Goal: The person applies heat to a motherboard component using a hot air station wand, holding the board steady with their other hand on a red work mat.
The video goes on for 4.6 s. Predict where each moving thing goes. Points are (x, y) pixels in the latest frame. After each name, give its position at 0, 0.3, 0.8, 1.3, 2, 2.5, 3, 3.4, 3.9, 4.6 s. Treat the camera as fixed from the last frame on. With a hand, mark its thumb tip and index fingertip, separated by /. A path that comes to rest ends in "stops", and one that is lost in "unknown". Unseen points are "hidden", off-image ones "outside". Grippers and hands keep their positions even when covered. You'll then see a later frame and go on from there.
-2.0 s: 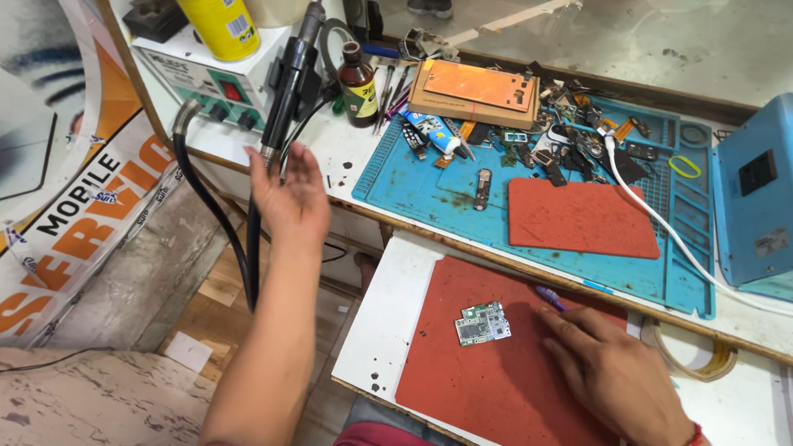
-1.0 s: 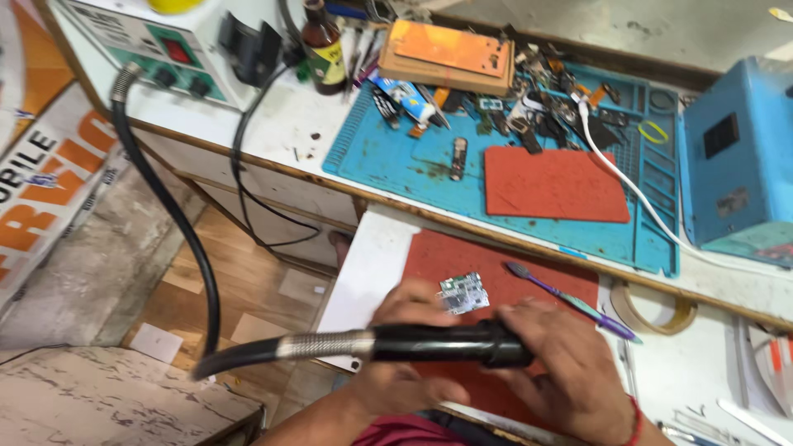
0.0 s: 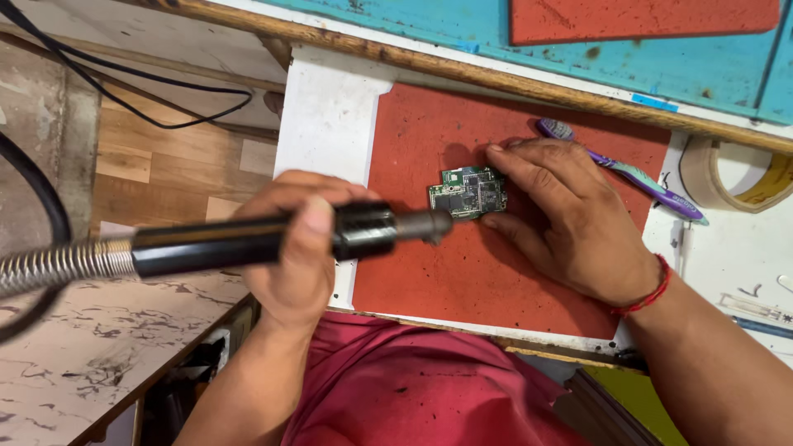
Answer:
black hot air wand: (279, 239) (281, 244) (280, 233) (272, 219) (277, 218) (284, 216) (319, 236) (331, 243) (319, 248) (334, 246)
small green phone motherboard: (470, 193) (473, 196) (475, 187) (483, 187) (495, 178) (494, 186) (492, 187) (472, 186) (470, 186) (464, 178)
left hand: (312, 211)/(335, 209) (316, 208)/(334, 206) (324, 196)/(338, 196) (319, 184)/(330, 188) (306, 177)/(320, 187) (318, 184)/(333, 177) (357, 219)/(361, 202) (377, 224)/(383, 195) (361, 213)/(366, 195) (383, 222)/(380, 191)
right hand: (488, 225)/(489, 150) (490, 225)/(493, 150) (491, 214)/(502, 146) (499, 205)/(515, 142) (501, 203)/(511, 132) (502, 212)/(507, 139) (502, 213)/(510, 136) (501, 212)/(508, 135) (491, 214)/(508, 135) (496, 215)/(502, 147)

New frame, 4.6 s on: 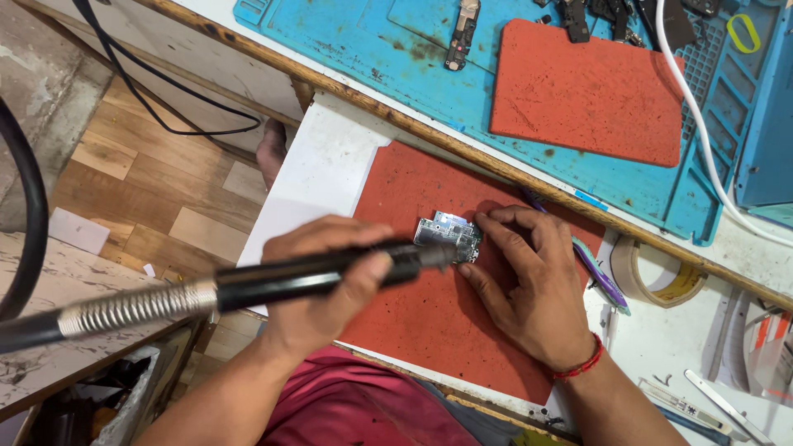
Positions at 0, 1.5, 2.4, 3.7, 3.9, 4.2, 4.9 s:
black hot air wand: (328, 271) (332, 270) (324, 262) (309, 243) (308, 246) (316, 250) (304, 257)
small green phone motherboard: (449, 237) (463, 241) (463, 238) (468, 244) (468, 243) (471, 250) (480, 240)
left hand: (377, 259)/(376, 232) (381, 257)/(377, 232) (379, 251)/(376, 227) (367, 232)/(362, 210) (364, 235)/(361, 216) (364, 231)/(359, 212) (356, 231)/(356, 219)
right hand: (465, 271)/(480, 217) (476, 280)/(483, 212) (473, 278)/(483, 211) (482, 278)/(496, 202) (482, 278)/(498, 202) (496, 279)/(490, 204) (499, 266)/(502, 200)

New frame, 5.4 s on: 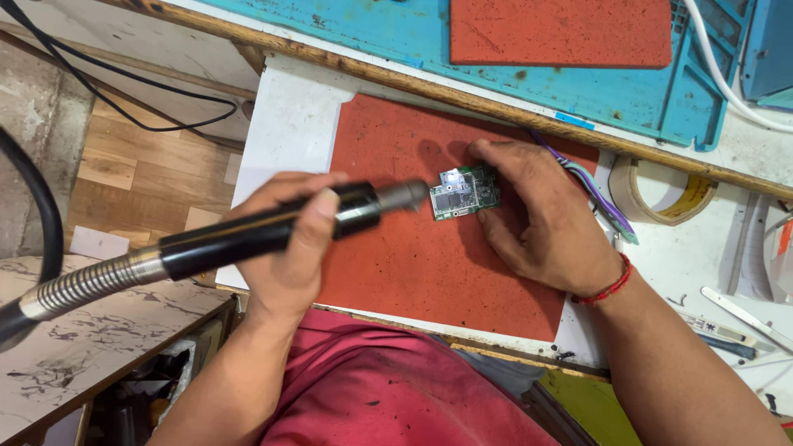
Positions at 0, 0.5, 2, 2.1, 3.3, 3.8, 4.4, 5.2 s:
black hot air wand: (285, 228) (301, 242) (287, 218) (289, 220) (304, 242) (300, 235) (291, 215) (332, 209)
small green phone motherboard: (465, 192) (453, 190) (446, 184) (444, 184) (456, 181) (464, 185) (454, 198) (459, 181)
left hand: (335, 212)/(339, 193) (350, 223)/(347, 197) (341, 199)/(337, 180) (352, 210)/(346, 186) (348, 216)/(340, 194) (345, 211)/(340, 186) (343, 197)/(346, 181) (360, 199)/(367, 180)
right hand: (487, 215)/(480, 146) (473, 216)/(488, 134) (472, 214)/(487, 141) (471, 214)/(485, 141) (476, 208)/(491, 135) (477, 229)/(487, 145) (471, 234)/(474, 149) (480, 218)/(486, 135)

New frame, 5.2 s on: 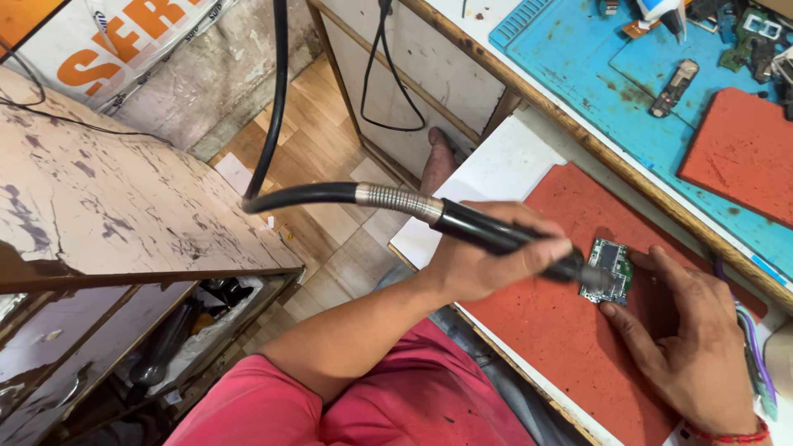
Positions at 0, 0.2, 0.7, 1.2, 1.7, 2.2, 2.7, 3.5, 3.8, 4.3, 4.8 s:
black hot air wand: (514, 243) (495, 232) (482, 235) (479, 234) (482, 240) (491, 251) (485, 254) (489, 270) (474, 245) (482, 248) (484, 247)
left hand: (552, 247)/(552, 235) (546, 234)/(544, 225) (533, 237)/(531, 226) (526, 231)/(522, 219) (534, 242)/(531, 226) (540, 261)/(543, 242) (533, 263)/(532, 247) (539, 280)/(538, 262) (525, 244)/(523, 232) (533, 253)/(531, 235) (537, 250)/(532, 232)
right hand: (609, 314)/(658, 248) (599, 313)/(647, 248) (600, 315)/(654, 251) (604, 318)/(654, 250) (604, 316)/(652, 248) (605, 320)/(652, 250) (611, 320)/(653, 255) (613, 321)/(656, 255) (612, 322)/(654, 255) (604, 326)/(648, 256) (586, 316)/(640, 253)

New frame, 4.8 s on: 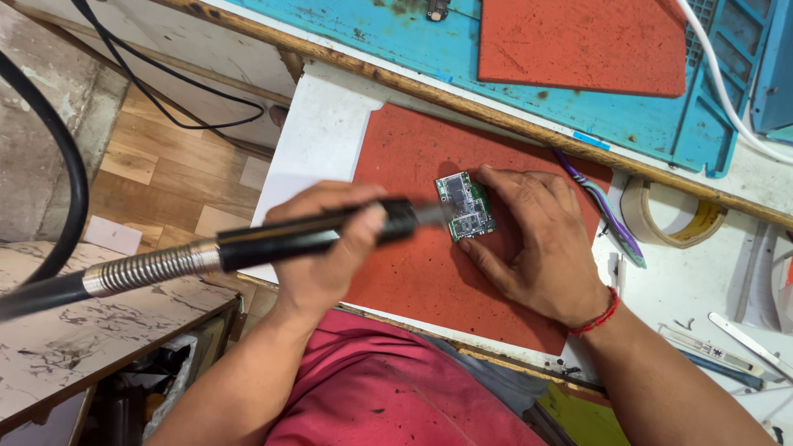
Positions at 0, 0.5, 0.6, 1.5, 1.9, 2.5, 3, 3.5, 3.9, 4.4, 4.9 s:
black hot air wand: (327, 233) (317, 225) (321, 231) (314, 225) (301, 236) (338, 240) (339, 242) (342, 246) (346, 228) (321, 224) (318, 220)
small green phone motherboard: (466, 206) (466, 205) (467, 203) (474, 207) (467, 207) (466, 203) (465, 205) (463, 208) (472, 200) (478, 197) (485, 211)
left hand: (378, 214)/(374, 193) (362, 199)/(364, 185) (368, 210)/(365, 192) (357, 201)/(359, 189) (348, 219)/(349, 203) (376, 218)/(377, 205) (380, 221)/(378, 205) (381, 221)/(382, 205) (384, 214)/(382, 201) (362, 199)/(359, 190) (357, 201)/(356, 191)
right hand: (467, 247)/(484, 169) (474, 245)/(486, 167) (476, 243)/(487, 167) (506, 230)/(495, 167) (486, 233)/(495, 164) (487, 229)/(501, 161) (493, 232)/(503, 162) (491, 232)/(502, 164) (485, 234)/(503, 162) (491, 227)/(509, 158) (485, 256)/(495, 180)

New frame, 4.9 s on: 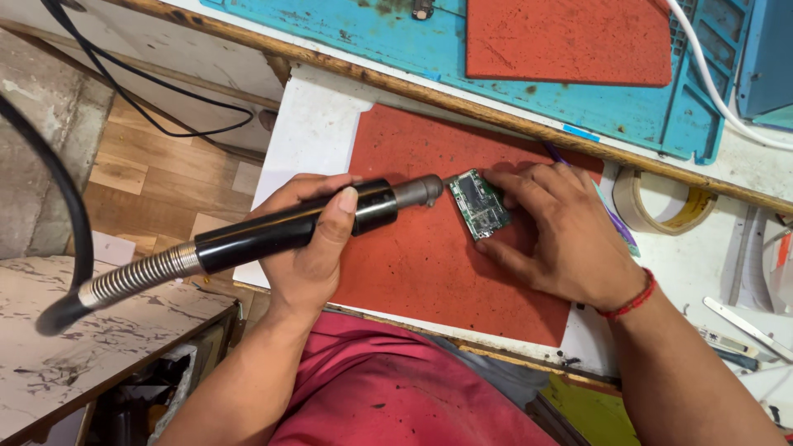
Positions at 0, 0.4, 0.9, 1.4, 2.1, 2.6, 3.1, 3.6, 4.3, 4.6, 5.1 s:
black hot air wand: (310, 223) (334, 239) (336, 244) (336, 241) (322, 237) (333, 224) (324, 229) (335, 238) stops
small green phone motherboard: (480, 204) (472, 208) (466, 205) (464, 199) (462, 200) (469, 203) (464, 205) (485, 200) (476, 202) stops
left hand: (348, 202)/(347, 191) (367, 213)/(368, 202) (374, 218)/(374, 207) (374, 219)/(374, 205) (366, 212)/(367, 201) (375, 198)/(370, 187) (371, 198)/(369, 190) (378, 212)/(375, 198) (377, 223)/(373, 204) (377, 227)/(370, 212) (387, 227)/(379, 207)
right hand: (482, 251)/(488, 173) (476, 251)/(484, 178) (489, 244)/(486, 177) (484, 241)/(481, 175) (485, 241)/(483, 177) (493, 240)/(484, 175) (462, 253)/(479, 175) (514, 228)/(488, 168) (495, 233)/(490, 168) stops

